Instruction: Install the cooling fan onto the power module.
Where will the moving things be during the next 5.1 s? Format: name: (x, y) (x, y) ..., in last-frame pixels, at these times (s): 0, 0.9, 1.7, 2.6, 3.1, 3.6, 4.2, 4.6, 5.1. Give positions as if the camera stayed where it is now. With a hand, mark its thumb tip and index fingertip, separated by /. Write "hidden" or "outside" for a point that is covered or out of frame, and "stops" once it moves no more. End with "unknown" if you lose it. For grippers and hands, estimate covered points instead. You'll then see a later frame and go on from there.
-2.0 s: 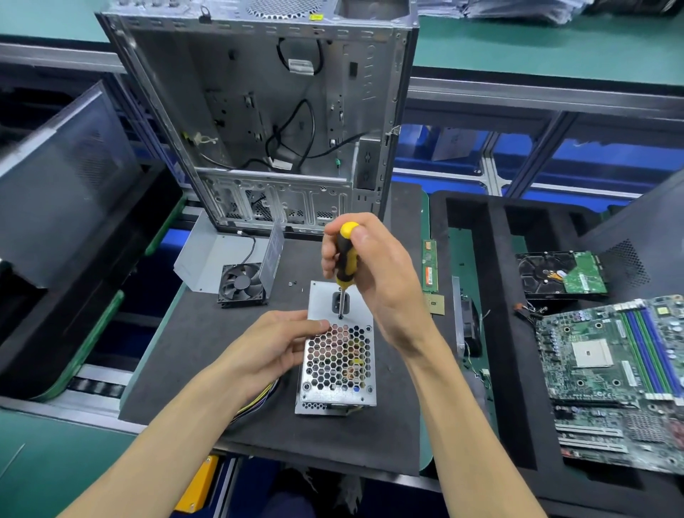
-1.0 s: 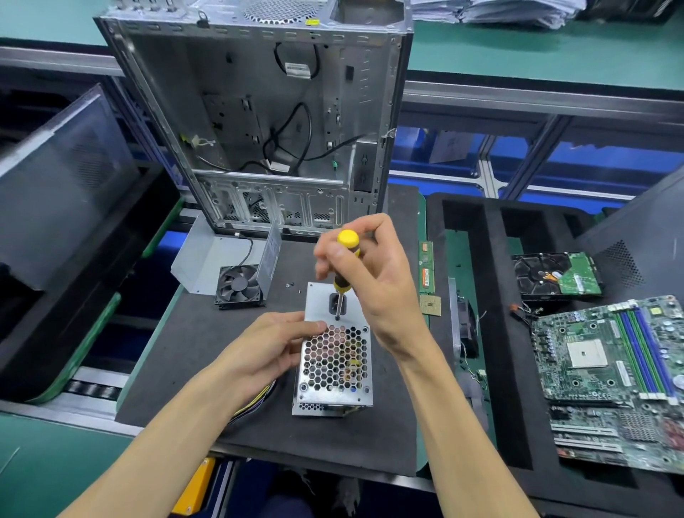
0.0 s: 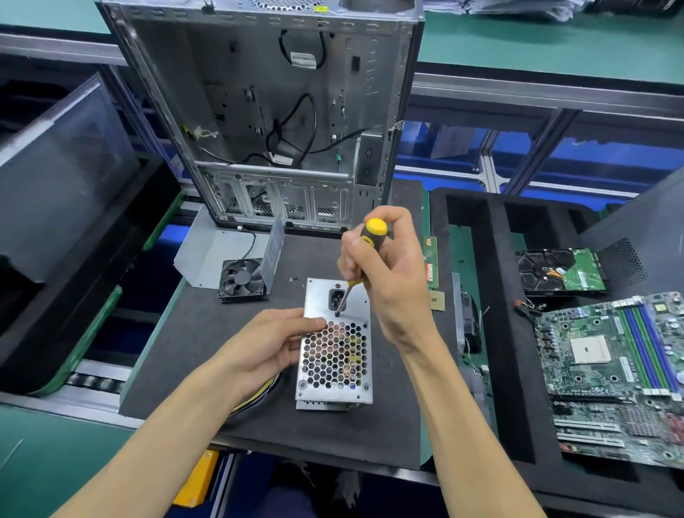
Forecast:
yellow and black screwdriver: (357, 267) (320, 277) (317, 283) (333, 266) (338, 274) (337, 284) (344, 290) (332, 286) (333, 284)
right hand: (346, 234)/(359, 227) (286, 243)/(312, 236) (307, 235)/(323, 229) (342, 219)/(312, 200) (336, 218)/(320, 252) (362, 231)/(332, 273) (365, 243)/(346, 286) (322, 230)/(349, 274) (332, 227)/(341, 277)

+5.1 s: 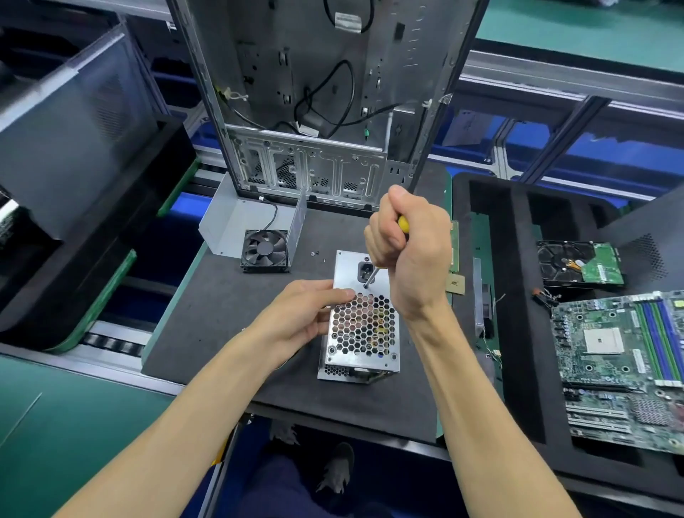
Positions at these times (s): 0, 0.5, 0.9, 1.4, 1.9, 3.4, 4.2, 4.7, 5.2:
yellow and black screwdriver: (387, 252) (412, 263) (406, 285) (458, 305) (409, 351) hidden (353, 273) stops
metal power supply module with wires: (361, 318) (376, 320) (379, 325) (394, 337) (346, 322) (352, 323) stops
black square cooling fan: (265, 249) (265, 249) (265, 249) (265, 249) (265, 249) (265, 249) (271, 246) (250, 203) (348, 232)
left hand: (354, 297)/(364, 295) (374, 288)/(376, 298) (333, 302)/(314, 293) (353, 312)/(340, 302) (318, 287)/(303, 283) (256, 259)/(263, 263) (289, 263)/(258, 230) (273, 223)/(242, 192) (321, 236)/(356, 229)
right hand: (387, 194)/(399, 244) (370, 248)/(400, 254) (368, 272)/(411, 252) (428, 285)/(443, 273) (392, 284)/(392, 290) (330, 259)/(332, 254) (311, 216)/(306, 222) (317, 208)/(309, 213) (360, 211)/(371, 212)

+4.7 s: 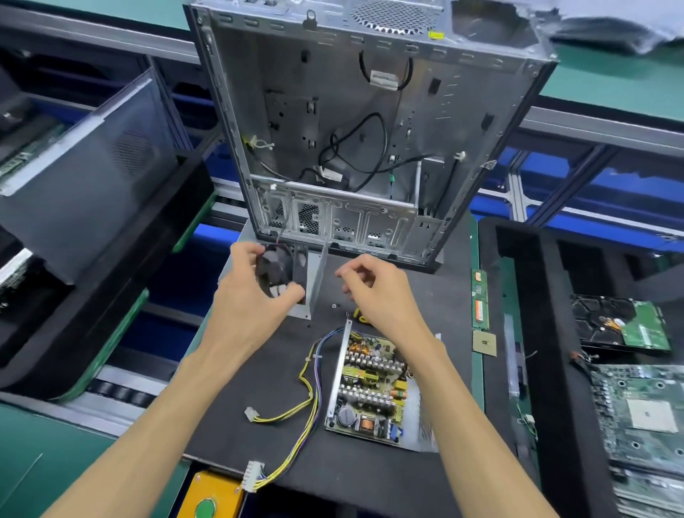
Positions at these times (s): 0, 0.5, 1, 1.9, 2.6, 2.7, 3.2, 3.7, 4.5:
black square cooling fan: (278, 269) (385, 310) (396, 365) (415, 409) (419, 410) (419, 410) (420, 405) (420, 411) (420, 414)
left hand: (300, 289)/(269, 255) (358, 318)/(392, 304) (370, 340)/(397, 354) (431, 376)/(424, 383) (414, 373)/(421, 379) (414, 373)/(419, 382) (420, 405)/(417, 365) (422, 408)/(417, 369) (413, 319)/(424, 309)
right hand: (346, 269)/(337, 275) (399, 287)/(409, 285) (451, 341)/(434, 356) (465, 345)/(437, 351) (437, 355)/(434, 349) (437, 355)/(434, 349) (438, 356)/(434, 348) (439, 357)/(435, 349) (419, 401)/(431, 348)

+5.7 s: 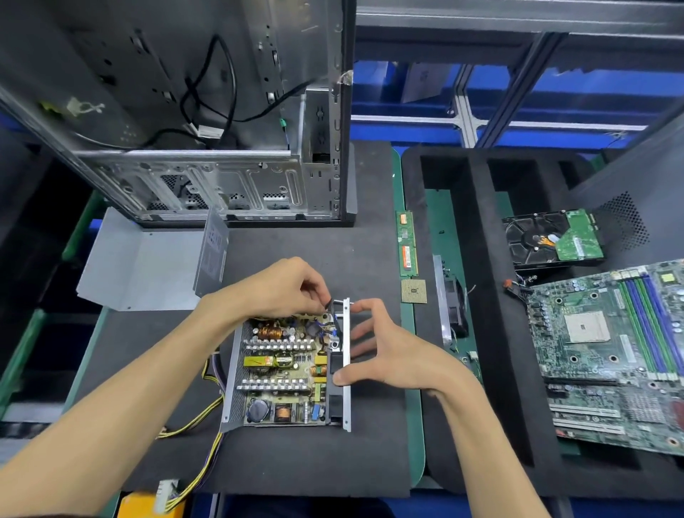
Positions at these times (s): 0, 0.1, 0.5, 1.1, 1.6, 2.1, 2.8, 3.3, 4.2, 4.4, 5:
black square cooling fan: (336, 387) (336, 387) (339, 391) (346, 400) (345, 399) (341, 396) (341, 391) (341, 386) (339, 385) (341, 388) (335, 379)
left hand: (319, 308)/(326, 305) (322, 308)/(326, 305) (319, 306)/(322, 305) (323, 301)/(324, 298) (326, 307)/(325, 307) (325, 305)/(323, 314) (322, 309)/(321, 319) (315, 308)/(319, 315) (322, 427)/(338, 347) (328, 412)/(342, 351) (350, 386)/(331, 366)
right hand: (330, 380)/(347, 309) (330, 380)/(347, 309) (333, 381)/(347, 311) (336, 379)/(348, 313) (336, 380)/(348, 314) (335, 380)/(349, 313) (333, 381)/(347, 314) (333, 381)/(347, 314) (349, 354)/(348, 324) (347, 356)/(348, 328) (341, 360)/(348, 306)

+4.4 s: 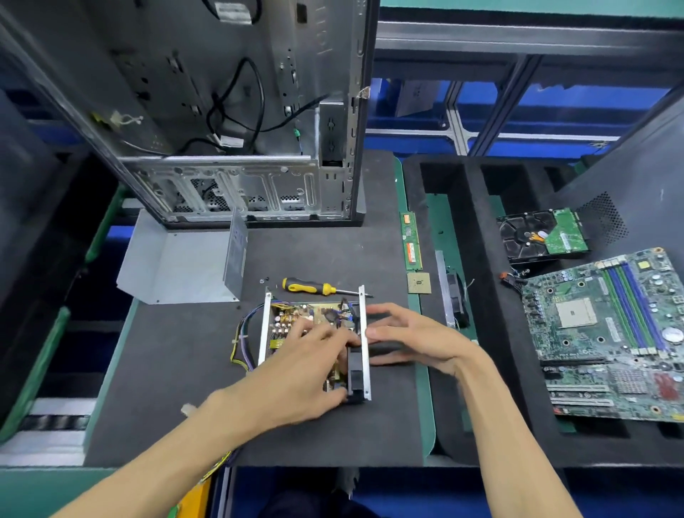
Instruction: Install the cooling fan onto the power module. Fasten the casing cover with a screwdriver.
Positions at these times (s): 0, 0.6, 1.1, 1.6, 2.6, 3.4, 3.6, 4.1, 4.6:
yellow and black screwdriver: (323, 288) (323, 288) (323, 288) (334, 278) (349, 263) (415, 292) (387, 302) (359, 324) hidden
metal power supply module with wires: (316, 348) (310, 350) (316, 338) (292, 340) (317, 339) (343, 346) (318, 350) (291, 347) (275, 336)
black square cooling fan: (356, 371) (351, 361) (332, 345) (305, 349) (328, 354) (387, 355) (359, 359) (331, 358) (329, 365)
left hand: (349, 385)/(360, 331) (369, 361)/(352, 342) (310, 348)/(285, 343) (268, 354)/(240, 346) (228, 311)/(212, 327) (297, 339)/(275, 323) (276, 337)/(249, 317) (257, 308)/(223, 290) (396, 315)/(399, 318)
right hand: (364, 337)/(362, 315) (359, 339)/(362, 295) (300, 307)/(323, 276) (254, 314)/(284, 273) (351, 274)/(353, 287) (387, 282)/(393, 300) (369, 292)/(375, 318) (348, 316)/(354, 312) (446, 316)/(442, 322)

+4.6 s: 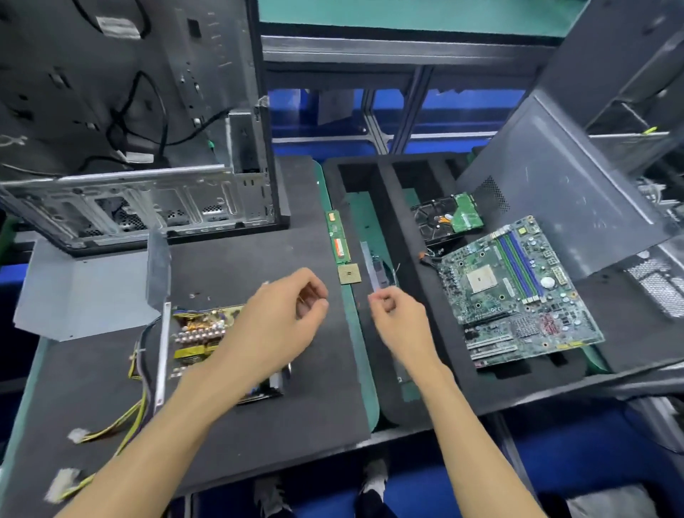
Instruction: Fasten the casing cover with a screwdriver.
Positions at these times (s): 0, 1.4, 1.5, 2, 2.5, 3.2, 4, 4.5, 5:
clear plastic sheet: (371, 269) (382, 236) (380, 220) (368, 206) (361, 193) (355, 214) stops
black fan with thin cable: (383, 273) hidden hidden (384, 228) stops
left hand: (321, 302)/(323, 304) (405, 248)/(384, 240) (398, 230)/(384, 223) (379, 214)/(374, 208) (376, 205)/(373, 190) (387, 305)/(392, 305) (412, 269)/(406, 278) (349, 293)/(357, 284) (244, 312)/(244, 345)
right hand: (373, 299)/(370, 304) (409, 260)/(399, 247) (403, 239)/(398, 229) (387, 221)/(382, 208) (398, 213)/(389, 201) (441, 259)/(431, 256) (428, 266)/(418, 261) (356, 280)/(344, 279) (292, 314)/(284, 317)

